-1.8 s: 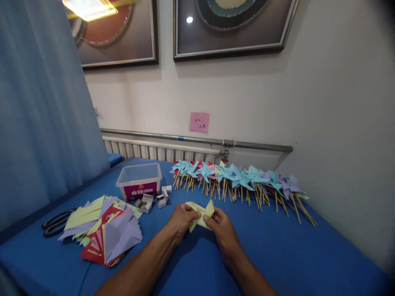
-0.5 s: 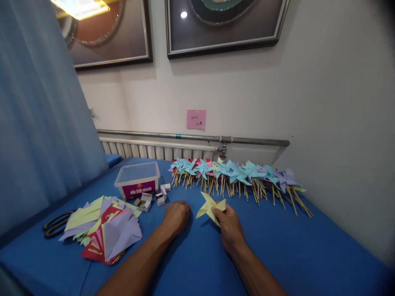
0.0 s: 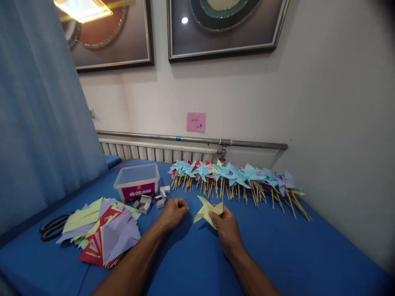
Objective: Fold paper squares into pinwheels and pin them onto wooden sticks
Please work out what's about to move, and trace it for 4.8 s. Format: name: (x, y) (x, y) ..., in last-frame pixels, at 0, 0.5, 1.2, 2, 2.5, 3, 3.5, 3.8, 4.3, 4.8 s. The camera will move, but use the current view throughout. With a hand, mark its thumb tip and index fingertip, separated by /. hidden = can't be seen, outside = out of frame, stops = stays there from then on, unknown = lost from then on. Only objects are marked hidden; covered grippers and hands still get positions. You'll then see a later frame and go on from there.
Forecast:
pale yellow paper pinwheel: (208, 210) (208, 211) (203, 213) (202, 214) (202, 214) (202, 214) (203, 215) (204, 216) (204, 216) (201, 217)
small metal pin: (188, 209) (200, 211) (201, 213) hidden hidden hidden hidden hidden hidden hidden
left hand: (187, 209)/(188, 212) (201, 214)/(200, 215) (203, 213)/(198, 215) (199, 213)/(197, 215) (199, 213)/(197, 215) (199, 213)/(197, 215) (198, 213)/(197, 214) (199, 214)/(195, 212) (200, 213)/(195, 211) (202, 214)/(197, 214)
right hand: (208, 209)/(211, 207) (206, 209)/(209, 207) (201, 211)/(205, 210) (200, 212)/(204, 213) (199, 211)/(203, 212) (199, 211)/(203, 213) (199, 210)/(204, 213) (200, 211)/(205, 212) stops

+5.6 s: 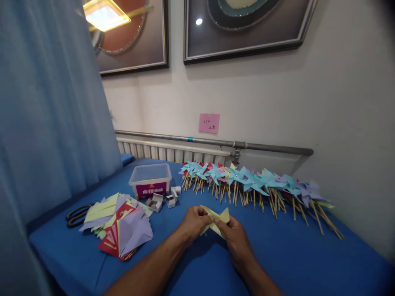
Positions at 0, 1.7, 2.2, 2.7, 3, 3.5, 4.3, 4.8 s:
thin wooden stick: hidden hidden hidden hidden (174, 186) (192, 207) hidden hidden
left hand: (216, 219)/(210, 218) (159, 169)/(158, 172) unknown

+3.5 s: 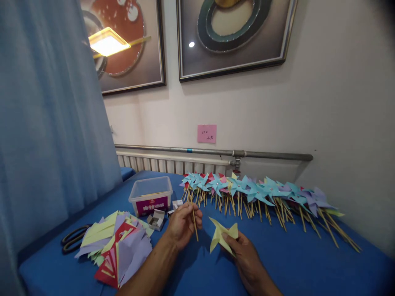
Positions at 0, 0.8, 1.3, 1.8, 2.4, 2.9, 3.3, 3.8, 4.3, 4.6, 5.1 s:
pale yellow paper pinwheel: (223, 234) (224, 236) (225, 236) (225, 235) (225, 236) (226, 235) (225, 235) (225, 233) (225, 234) (225, 233) (213, 217)
left hand: (195, 205)/(196, 207) (215, 238)/(217, 242) (213, 240)/(216, 243) (212, 240)/(215, 244) (216, 241)/(216, 247) (216, 241)/(217, 249) (216, 241)/(216, 249) (216, 239)/(216, 248) (217, 239)/(216, 249) (216, 239)/(217, 247) (216, 227)/(208, 229)

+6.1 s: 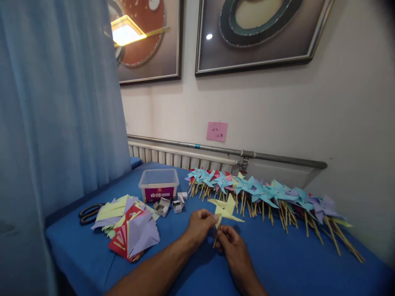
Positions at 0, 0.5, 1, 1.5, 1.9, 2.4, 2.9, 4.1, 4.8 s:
pale yellow paper pinwheel: (225, 210) (220, 210) (222, 209) (222, 209) (223, 207) (234, 209) (241, 206) (232, 203) (231, 201)
small metal pin: (224, 208) (220, 209) (221, 208) (225, 208) (229, 208) (234, 208) hidden (232, 202) (231, 200)
thin wooden stick: (217, 233) (215, 233) (217, 231) (218, 228) (219, 228) (225, 225) (228, 222) (226, 219) (225, 218)
left hand: (219, 216)/(212, 222) (213, 220)/(210, 224) (214, 217)/(210, 222) (210, 215)/(212, 225) (210, 221)/(212, 227) (219, 226)/(216, 232) (224, 232)/(217, 237) stops
right hand: (213, 225)/(215, 234) (212, 228)/(215, 237) (213, 227)/(214, 234) (214, 226)/(218, 232) (214, 227)/(219, 234) (221, 222)/(221, 228) (223, 221)/(224, 230) (221, 223)/(221, 230) (220, 222)/(221, 232)

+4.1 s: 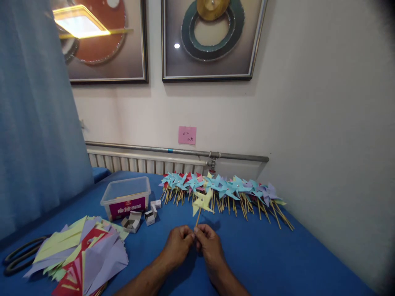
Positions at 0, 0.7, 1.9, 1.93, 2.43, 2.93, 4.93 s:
pale yellow paper pinwheel: (202, 202) (202, 202) (206, 203) (207, 202) (251, 200) (263, 193) (270, 198)
thin wooden stick: (198, 220) (197, 219) (198, 220) (198, 221) (249, 215) (264, 208) hidden
left hand: (196, 233)/(192, 241) (197, 232)/(192, 241) (197, 232)/(191, 239) (197, 232)/(191, 239) (194, 238)/(191, 244) (193, 243)/(193, 250) unknown
right hand: (193, 224)/(195, 232) (192, 224)/(194, 234) (193, 225)/(194, 233) (193, 225)/(195, 232) (248, 221)/(249, 226) (267, 213)/(263, 216) unknown

